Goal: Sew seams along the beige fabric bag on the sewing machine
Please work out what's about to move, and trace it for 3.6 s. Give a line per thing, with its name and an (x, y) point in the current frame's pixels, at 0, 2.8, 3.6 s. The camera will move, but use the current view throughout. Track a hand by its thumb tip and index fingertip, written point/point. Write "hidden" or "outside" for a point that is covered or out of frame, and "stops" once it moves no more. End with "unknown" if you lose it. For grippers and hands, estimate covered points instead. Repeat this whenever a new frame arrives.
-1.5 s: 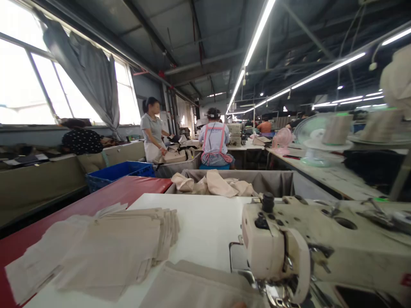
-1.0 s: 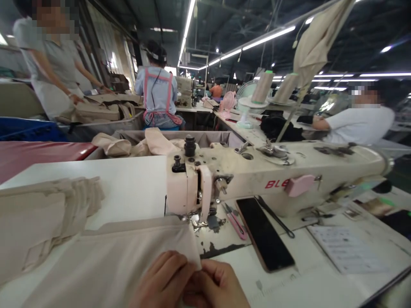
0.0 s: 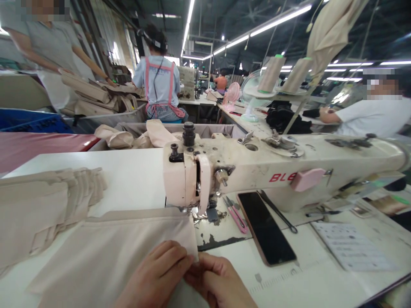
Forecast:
beige fabric bag: (117, 259) (166, 258) (156, 256)
left hand: (192, 270)/(193, 273) (150, 244)/(165, 221) (133, 237)/(142, 219)
right hand: (194, 289)/(180, 274) (197, 256)/(185, 241) (189, 239)/(188, 243)

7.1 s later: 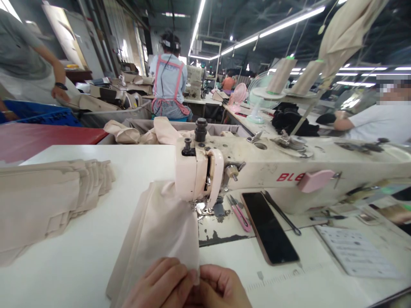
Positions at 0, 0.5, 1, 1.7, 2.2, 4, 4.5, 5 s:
beige fabric bag: hidden hidden (158, 235) (157, 198) (160, 182) (136, 236) (135, 235) (136, 232)

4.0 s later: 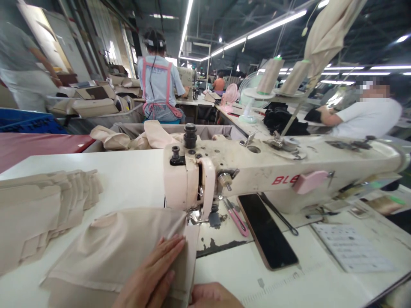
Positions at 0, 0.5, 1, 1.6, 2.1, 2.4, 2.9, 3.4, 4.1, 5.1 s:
beige fabric bag: (125, 255) (125, 253) (125, 250) (126, 244) (125, 245) (124, 250) (125, 250) (122, 241) (121, 247) (129, 225)
left hand: (168, 271)/(184, 243) (184, 290)/(197, 253) (179, 279)/(193, 246) (188, 231)/(186, 237) (182, 227)/(181, 233) (179, 226)/(182, 230) (186, 219)/(186, 223) unknown

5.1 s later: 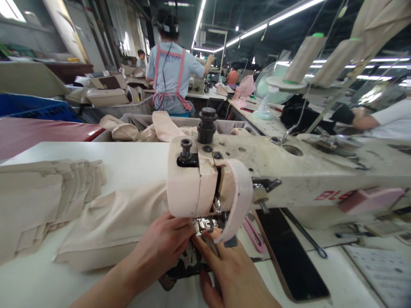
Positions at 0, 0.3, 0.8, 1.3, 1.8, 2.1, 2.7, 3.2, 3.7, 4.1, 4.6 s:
beige fabric bag: (128, 226) (127, 226) (123, 230) (122, 231) (121, 232) (121, 232) (121, 234) (121, 229) (119, 225) (119, 222) (120, 220)
left hand: (191, 234)/(195, 241) (186, 234)/(193, 242) (187, 232)/(194, 237) (188, 230)/(192, 240) (189, 227)/(190, 239) (190, 227)/(194, 237) (190, 227)/(193, 238) (186, 229)/(191, 237) (187, 216)/(192, 222) (187, 216)/(191, 218) (187, 219)/(189, 227)
right hand: (209, 276)/(191, 238) (210, 277)/(192, 240) (211, 276)/(193, 235) (213, 272)/(194, 238) (211, 272)/(193, 238) (211, 273)/(192, 234) (210, 273)/(193, 233) (219, 258)/(205, 245) (222, 256)/(203, 243) (222, 256)/(205, 246) (221, 258)/(203, 241)

